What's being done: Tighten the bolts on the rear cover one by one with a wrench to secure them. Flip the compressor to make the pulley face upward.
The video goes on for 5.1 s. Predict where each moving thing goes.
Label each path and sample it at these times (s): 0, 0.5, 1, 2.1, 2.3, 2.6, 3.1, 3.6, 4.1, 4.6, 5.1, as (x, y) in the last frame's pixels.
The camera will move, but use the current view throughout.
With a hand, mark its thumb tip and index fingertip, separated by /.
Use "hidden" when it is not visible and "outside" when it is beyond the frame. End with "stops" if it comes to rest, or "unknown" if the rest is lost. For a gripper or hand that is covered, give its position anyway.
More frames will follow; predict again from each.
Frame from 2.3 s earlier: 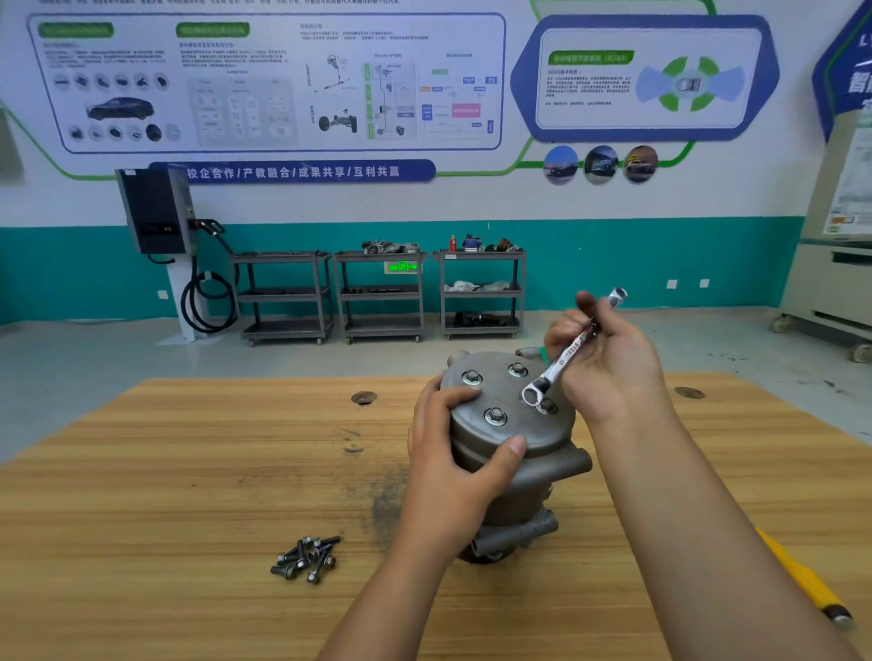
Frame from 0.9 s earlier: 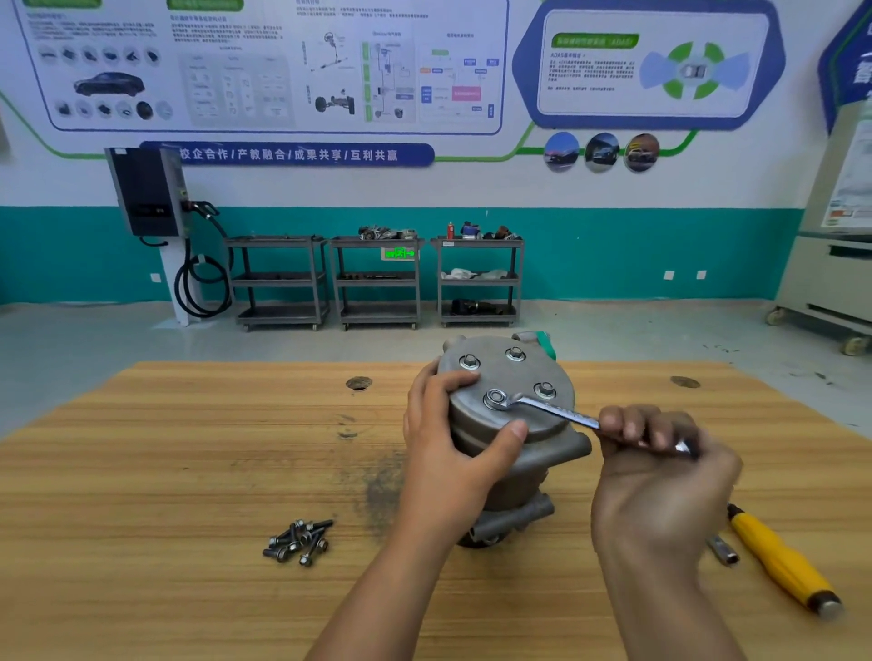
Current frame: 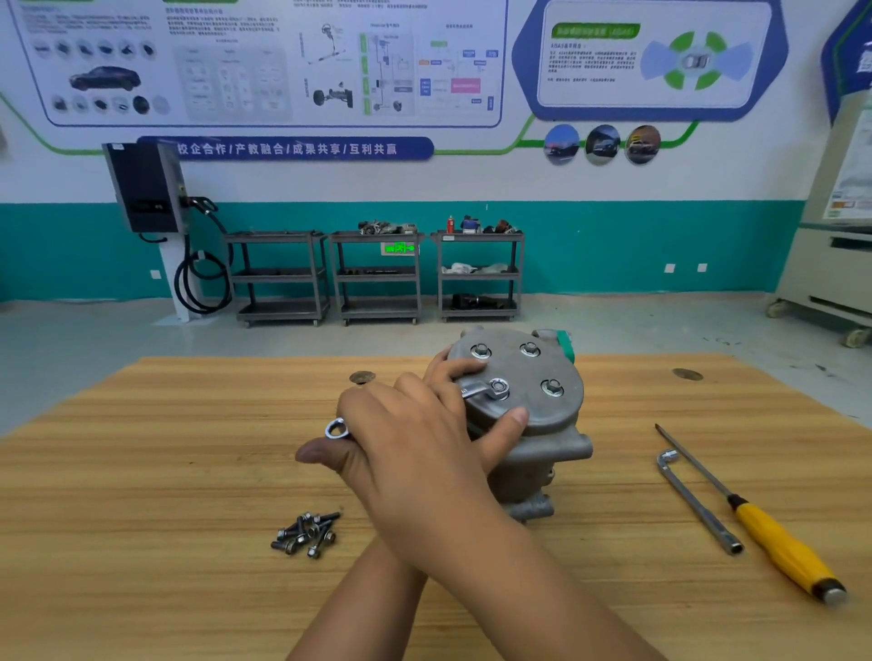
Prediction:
gray metal compressor with pulley: hidden hidden (509, 433) (505, 433) (510, 431) (504, 430) (502, 428) (502, 420) (486, 422) (484, 429) (476, 447)
small silver ring wrench: (463, 394) (475, 396) (588, 348) (626, 487) stops
right hand: (296, 436)/(357, 432) (309, 472)/(361, 445) (558, 348)/(544, 359) (518, 548)/(574, 415) (513, 523)/(567, 403) (502, 505)/(525, 409) (524, 510)/(550, 476) (508, 488)/(530, 439) (495, 497)/(542, 375) (503, 464)/(542, 375) (510, 462)/(521, 383)

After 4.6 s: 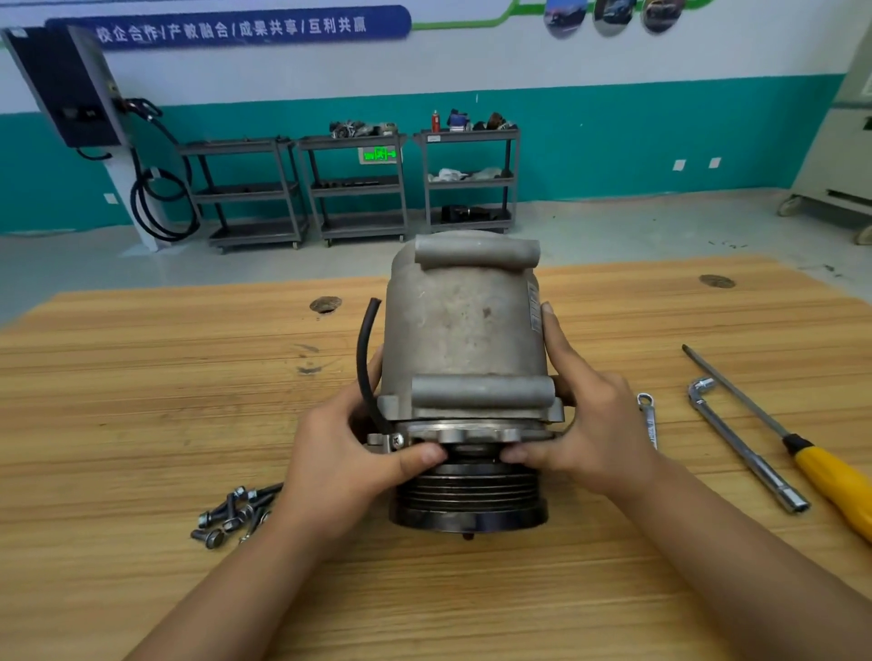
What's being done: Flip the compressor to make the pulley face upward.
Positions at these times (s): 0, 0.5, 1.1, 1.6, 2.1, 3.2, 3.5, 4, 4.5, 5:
gray metal compressor with pulley: (466, 379) (455, 403) (453, 403) (475, 446) (510, 504) (479, 361) (477, 360) (473, 357) stops
left hand: (446, 460)/(414, 353) (412, 419)/(404, 427) (404, 418)/(393, 324) (426, 387)/(452, 350) (440, 349)/(429, 465) (403, 279)/(411, 349) (370, 293)/(404, 319) (485, 399)/(391, 278) (481, 400)/(400, 287) (486, 404)/(378, 281)
right hand: (492, 434)/(550, 294) (504, 431)/(519, 306) (491, 408)/(505, 313) (530, 405)/(496, 361) (586, 384)/(540, 473) (540, 284)/(517, 342) (549, 296)/(524, 334) (517, 363)/(543, 271) (497, 364)/(543, 271) (469, 356)/(526, 226)

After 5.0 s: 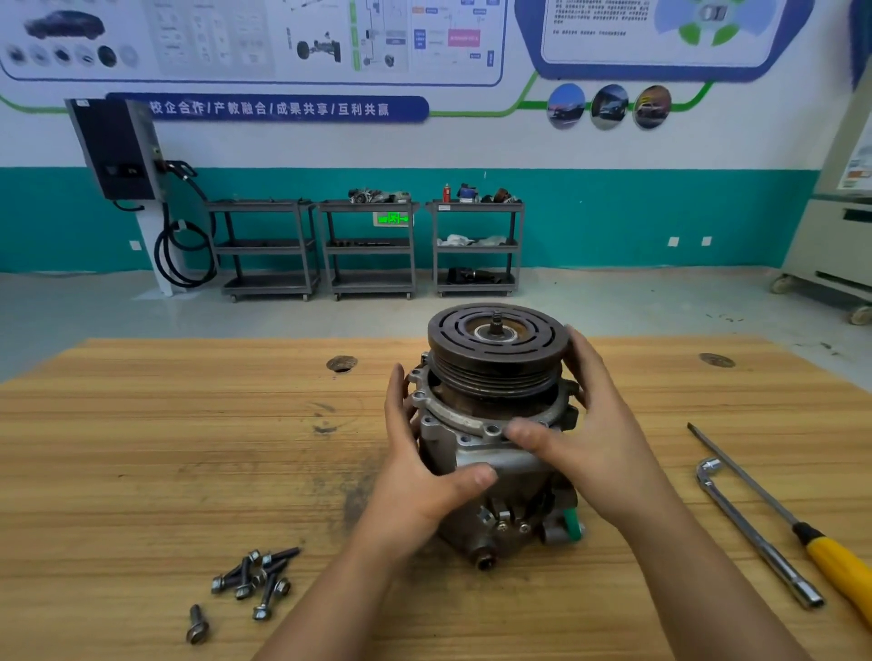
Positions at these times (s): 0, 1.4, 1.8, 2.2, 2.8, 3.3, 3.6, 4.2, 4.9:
left hand: (511, 482)/(408, 354) (467, 426)/(430, 339) (440, 400)/(431, 358) (431, 397)/(439, 360) (431, 392)/(433, 346) (438, 411)/(435, 359) (435, 416)/(436, 363) (426, 397)/(436, 363) (422, 389)/(439, 357)
right hand: (497, 434)/(545, 315) (557, 439)/(528, 361) (561, 396)/(536, 368) (582, 397)/(545, 360) (589, 381)/(538, 358) (591, 382)/(541, 369) (591, 386)/(538, 371) (580, 389)/(564, 346) (540, 468)/(563, 389)

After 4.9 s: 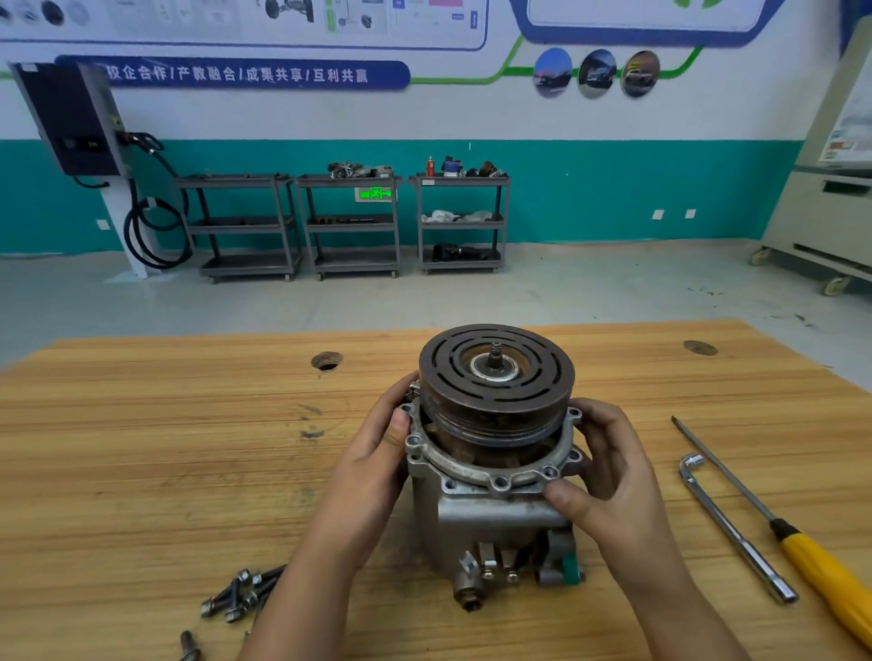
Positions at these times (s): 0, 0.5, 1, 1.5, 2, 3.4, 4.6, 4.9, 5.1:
left hand: (410, 413)/(427, 375) (407, 418)/(424, 385) (436, 471)/(423, 384) (462, 516)/(427, 392) (463, 513)/(426, 396) (408, 434)/(412, 384) (440, 482)/(424, 405) (434, 466)/(410, 380) (431, 453)/(398, 369)
right hand: (532, 497)/(553, 404) (527, 493)/(564, 407) (554, 490)/(565, 395) (564, 462)/(579, 390) (574, 455)/(578, 395) (550, 435)/(523, 384) (566, 433)/(515, 419) (547, 496)/(532, 374) (543, 541)/(533, 369)

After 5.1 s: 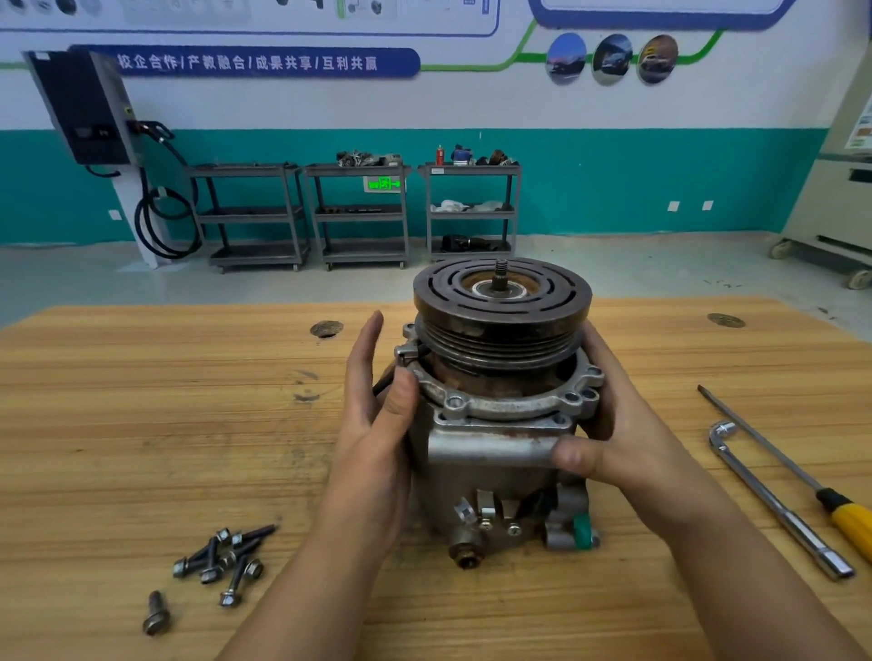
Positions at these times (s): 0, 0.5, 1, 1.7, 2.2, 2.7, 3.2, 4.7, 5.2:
gray metal compressor with pulley: (499, 406) (501, 407) (500, 403) (500, 404) (500, 403) (519, 404) (523, 407) (511, 408) (513, 408)
left hand: (427, 378)/(394, 305) (411, 362)/(426, 317) (420, 351)/(406, 303) (393, 367)/(427, 335) (418, 374)/(417, 334) (463, 410)/(422, 342) (469, 413)/(436, 350) (464, 407)/(432, 347) (479, 407)/(444, 346)
right hand: (561, 479)/(548, 308) (525, 451)/(544, 310) (574, 329)/(523, 320) (597, 320)/(538, 330) (595, 310)/(534, 335) (578, 307)/(567, 324) (584, 313)/(573, 327) unknown

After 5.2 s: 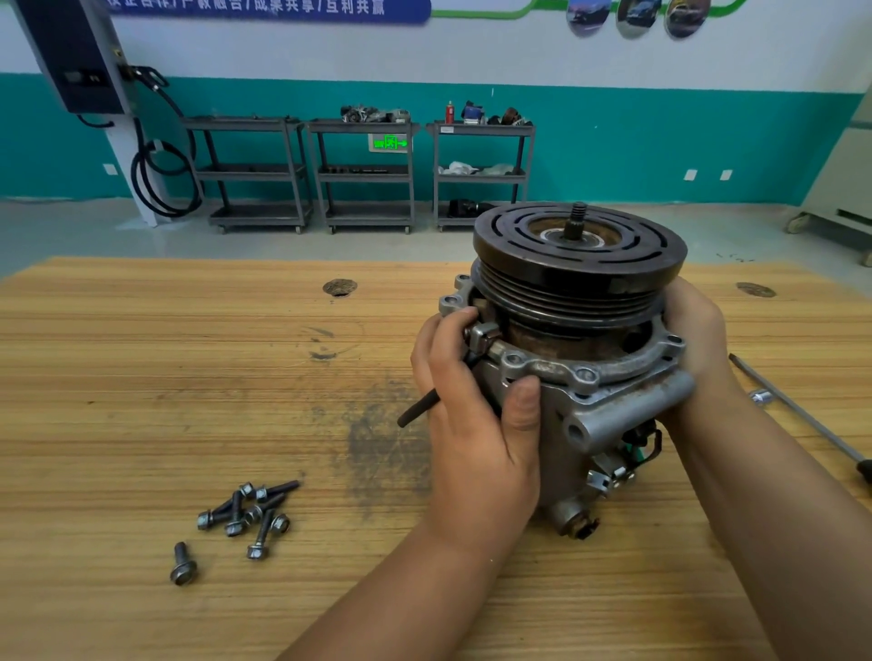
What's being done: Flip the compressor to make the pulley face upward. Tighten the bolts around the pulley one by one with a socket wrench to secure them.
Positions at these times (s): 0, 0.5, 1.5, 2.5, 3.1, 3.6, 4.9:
gray metal compressor with pulley: (572, 364) (569, 365) (545, 367) (550, 370) (537, 368) (532, 369) (547, 369)
left hand: (537, 361)/(492, 296) (540, 366)/(494, 295) (447, 315)/(463, 270) (471, 329)/(445, 276) (277, 549)/(258, 521) (277, 544)/(265, 540) (517, 388)/(460, 279)

